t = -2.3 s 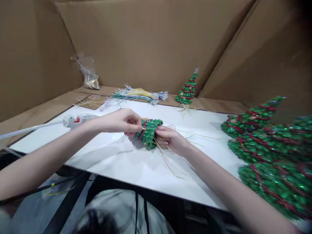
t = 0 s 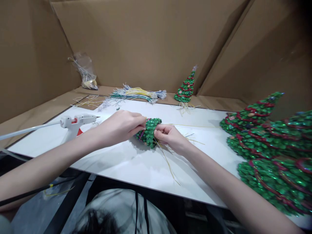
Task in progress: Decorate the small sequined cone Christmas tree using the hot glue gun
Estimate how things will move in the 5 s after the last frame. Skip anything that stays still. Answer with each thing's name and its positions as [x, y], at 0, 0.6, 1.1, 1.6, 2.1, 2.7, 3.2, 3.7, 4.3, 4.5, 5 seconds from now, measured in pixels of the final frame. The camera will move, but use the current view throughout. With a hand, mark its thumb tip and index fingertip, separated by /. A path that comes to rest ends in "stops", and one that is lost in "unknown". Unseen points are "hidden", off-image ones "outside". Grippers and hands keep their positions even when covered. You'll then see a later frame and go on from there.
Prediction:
left hand: [142, 127]/[141, 131] [142, 125]/[142, 130] [143, 127]/[142, 130] [143, 126]/[142, 131] [140, 129]/[136, 132] [140, 129]/[135, 131] [141, 128]/[137, 132] [125, 138]/[126, 141] [65, 144]/[57, 148] [77, 136]/[67, 135] [87, 138]/[93, 131]

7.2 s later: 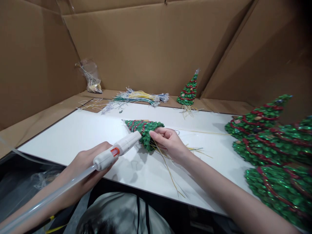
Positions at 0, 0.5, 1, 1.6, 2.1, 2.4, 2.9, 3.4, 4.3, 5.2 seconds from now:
white hot glue gun with red trigger: [116, 151] [115, 152] [115, 152] [115, 152] [115, 153] [116, 153] [114, 149] [114, 153] [94, 130] [89, 128]
left hand: [111, 162]/[114, 161] [111, 161]/[113, 163] [109, 164]/[116, 162] [111, 163]/[115, 162] [111, 164]/[114, 163] [111, 163]/[113, 165] [112, 161]/[114, 161] [110, 164]/[112, 162] [99, 139]/[101, 138] unknown
right hand: [150, 133]/[156, 140] [150, 133]/[156, 140] [149, 133]/[156, 140] [148, 133]/[155, 140] [148, 133]/[155, 140] [148, 133]/[155, 140] [149, 133]/[156, 140] [149, 133]/[156, 141] [161, 127]/[159, 136] [165, 125]/[160, 133]

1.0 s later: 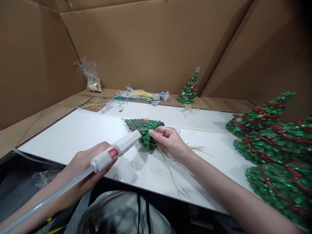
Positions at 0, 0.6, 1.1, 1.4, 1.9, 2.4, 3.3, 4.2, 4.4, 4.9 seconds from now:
white hot glue gun with red trigger: [115, 151] [115, 152] [115, 152] [116, 152] [114, 149] [114, 152] [94, 130] [89, 127] [87, 127] [86, 126]
left hand: [110, 163]/[116, 161] [111, 162]/[115, 161] [111, 163]/[114, 162] [111, 162]/[113, 164] [112, 160]/[114, 160] [110, 163]/[112, 161] [99, 139]/[101, 137] unknown
right hand: [149, 132]/[156, 139] [148, 132]/[155, 139] [149, 132]/[156, 139] [149, 132]/[156, 139] [149, 132]/[156, 139] [150, 132]/[157, 140] [161, 126]/[159, 135] [165, 124]/[161, 132] stops

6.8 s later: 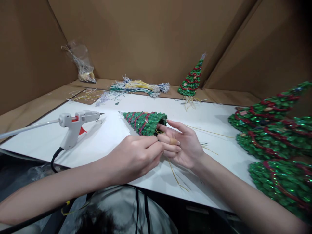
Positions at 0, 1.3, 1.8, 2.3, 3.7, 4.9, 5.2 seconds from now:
left hand: [160, 153]/[157, 156] [158, 151]/[160, 158] [157, 155]/[155, 159] [138, 142]/[142, 146] [150, 120]/[160, 114] [151, 124]/[161, 115] [153, 126]/[162, 115]
right hand: [165, 121]/[162, 129] [165, 121]/[161, 128] [166, 120]/[164, 129] [166, 120]/[161, 128] [154, 129]/[156, 133] [155, 131]/[157, 132] [155, 130]/[159, 133]

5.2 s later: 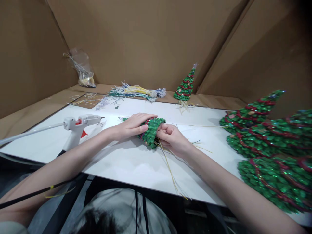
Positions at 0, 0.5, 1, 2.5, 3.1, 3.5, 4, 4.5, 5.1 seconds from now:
left hand: [152, 127]/[159, 119] [147, 123]/[158, 114] [128, 130]/[146, 128] [130, 138]/[145, 126] [128, 136]/[142, 122] [128, 135]/[142, 121] [132, 138]/[144, 122] [128, 136]/[141, 121] [133, 141]/[144, 120]

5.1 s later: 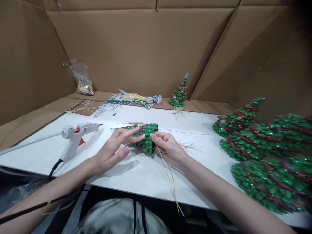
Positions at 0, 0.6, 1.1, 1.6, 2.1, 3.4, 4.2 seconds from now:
small green sequined cone Christmas tree: [143, 136] [143, 136] [144, 136] [144, 136] [146, 135] [143, 135] [178, 95]
left hand: [130, 149]/[140, 128] [131, 145]/[141, 128] [132, 146]/[141, 127] [133, 145]/[142, 128] [134, 149]/[145, 130] [140, 149]/[147, 118] [168, 104]/[192, 79]
right hand: [150, 135]/[154, 143] [151, 134]/[154, 141] [151, 134]/[153, 141] [152, 134]/[156, 142] [152, 134]/[151, 139] [166, 124]/[163, 116] [189, 114]/[188, 110]

